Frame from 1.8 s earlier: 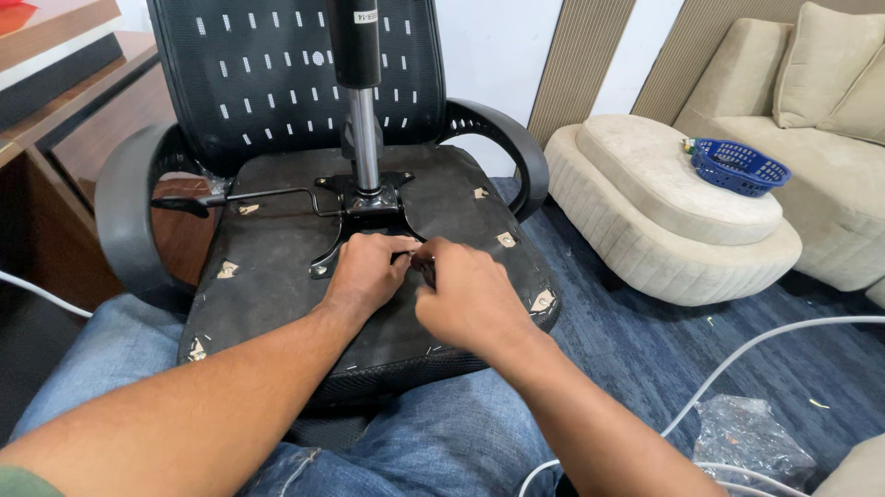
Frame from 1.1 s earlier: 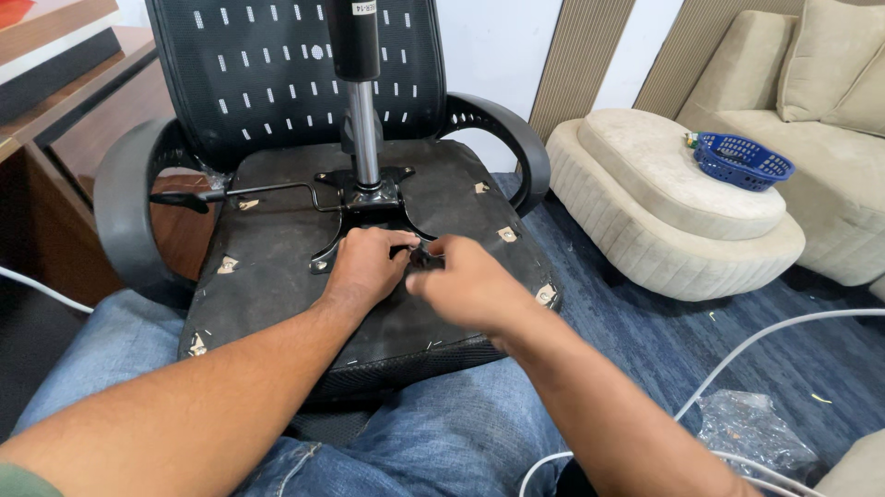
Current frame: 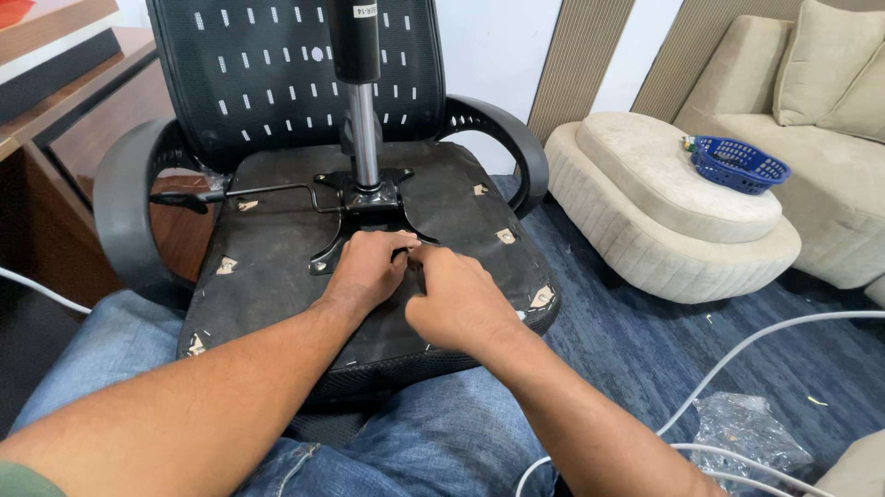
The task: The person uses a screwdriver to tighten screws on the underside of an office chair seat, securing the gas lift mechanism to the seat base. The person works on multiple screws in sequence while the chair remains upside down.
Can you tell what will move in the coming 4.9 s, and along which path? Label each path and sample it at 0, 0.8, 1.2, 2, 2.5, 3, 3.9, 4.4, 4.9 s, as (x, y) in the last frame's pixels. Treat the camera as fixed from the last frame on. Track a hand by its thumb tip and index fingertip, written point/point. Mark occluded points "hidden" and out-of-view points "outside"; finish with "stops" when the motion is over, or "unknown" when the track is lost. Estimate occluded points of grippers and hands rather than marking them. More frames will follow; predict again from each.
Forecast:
right hand: (429, 302)/(416, 262) (415, 295)/(447, 276) (432, 309)/(437, 263) (408, 295)/(433, 268) (429, 295)/(436, 264) (430, 304)/(427, 258) (420, 291)/(437, 277) (410, 287)/(429, 271) (411, 297)/(426, 265)

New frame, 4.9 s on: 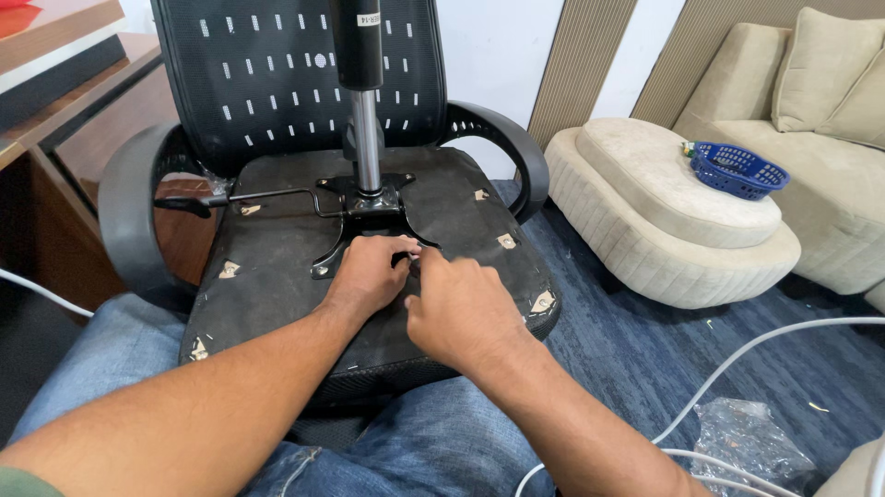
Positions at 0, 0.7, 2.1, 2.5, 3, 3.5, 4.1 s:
right hand: (414, 302)/(430, 271) (416, 305)/(442, 284) (432, 313)/(437, 274) (426, 298)/(444, 286) (413, 305)/(446, 295) (417, 309)/(435, 274) (414, 310)/(417, 262)

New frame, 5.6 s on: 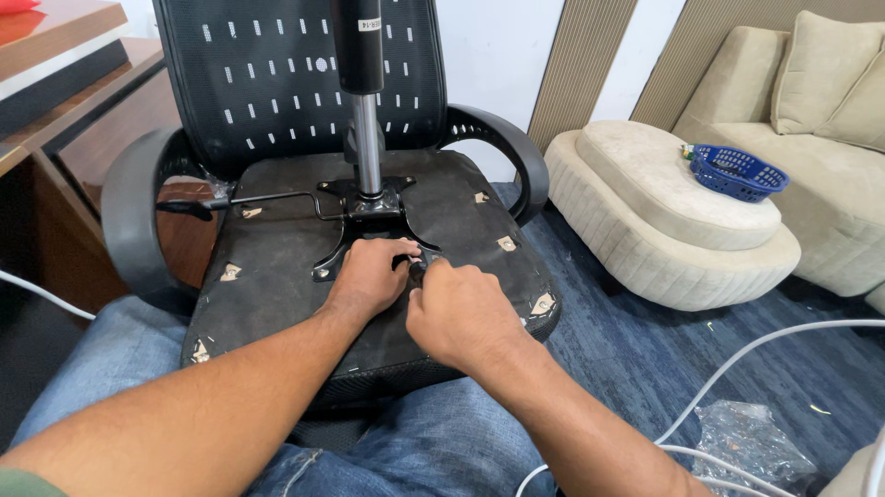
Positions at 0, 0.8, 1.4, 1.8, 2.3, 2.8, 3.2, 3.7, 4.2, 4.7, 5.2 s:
right hand: (418, 293)/(439, 290) (427, 303)/(434, 276) (417, 299)/(438, 287) (434, 321)/(435, 282) (416, 299)/(428, 278) (409, 308)/(436, 268) (414, 295)/(420, 276) (415, 307)/(448, 277) (432, 301)/(436, 271) (421, 299)/(450, 282) (429, 294)/(444, 276)

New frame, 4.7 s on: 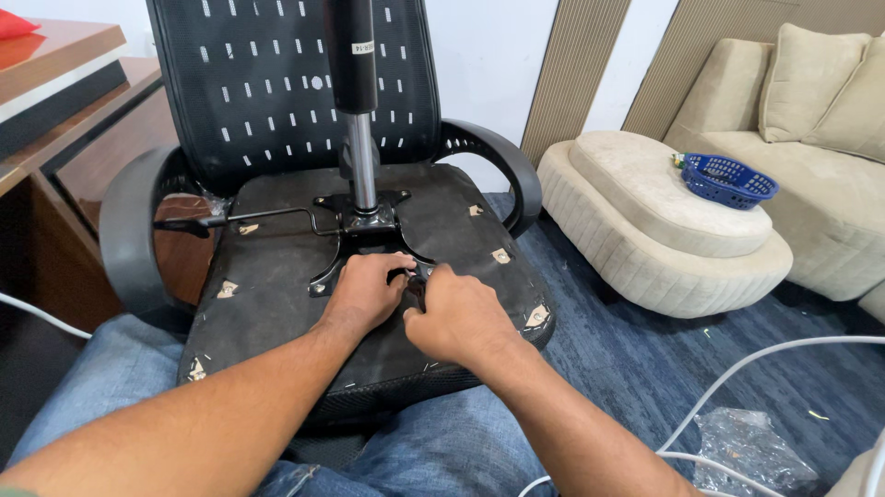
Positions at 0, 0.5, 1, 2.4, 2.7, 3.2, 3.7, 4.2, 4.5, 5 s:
right hand: (414, 314)/(442, 296) (421, 310)/(435, 291) (435, 324)/(435, 295) (417, 313)/(431, 293) (408, 309)/(430, 283) (432, 327)/(430, 293) (410, 309)/(428, 278) (428, 324)/(425, 283) (408, 307)/(428, 272) (433, 316)/(423, 290)

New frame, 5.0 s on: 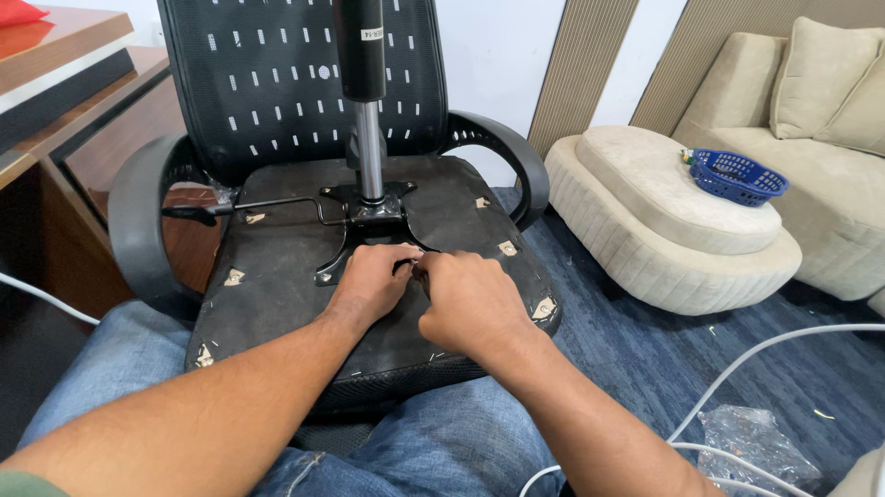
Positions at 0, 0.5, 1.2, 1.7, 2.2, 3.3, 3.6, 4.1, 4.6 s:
right hand: (440, 305)/(430, 279) (421, 296)/(436, 264) (409, 281)/(424, 272) (445, 299)/(432, 270) (408, 297)/(424, 256) (435, 313)/(420, 269) (425, 307)/(442, 284) (437, 317)/(438, 280) (435, 316)/(439, 282)

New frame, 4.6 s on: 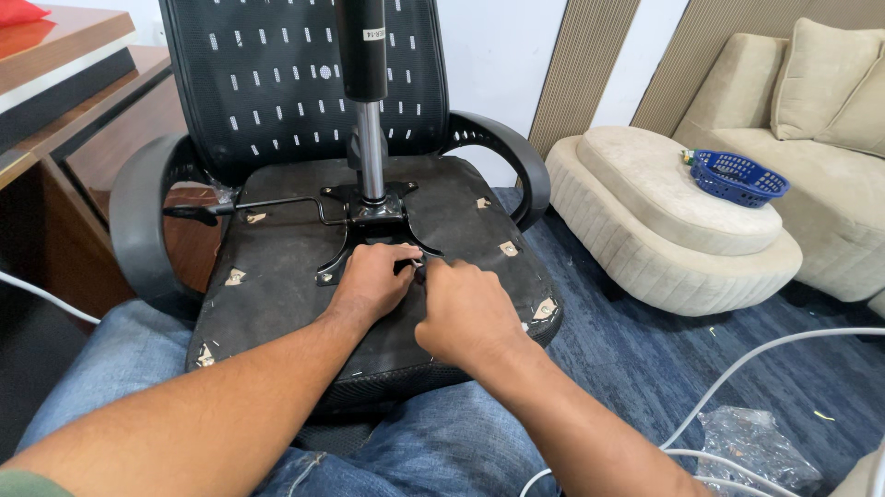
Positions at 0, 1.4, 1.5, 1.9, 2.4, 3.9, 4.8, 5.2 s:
right hand: (435, 316)/(439, 282) (439, 320)/(438, 289) (440, 324)/(434, 289) (412, 308)/(440, 283) (424, 316)/(442, 297) (435, 326)/(434, 287) (431, 313)/(431, 272) (405, 293)/(428, 273)

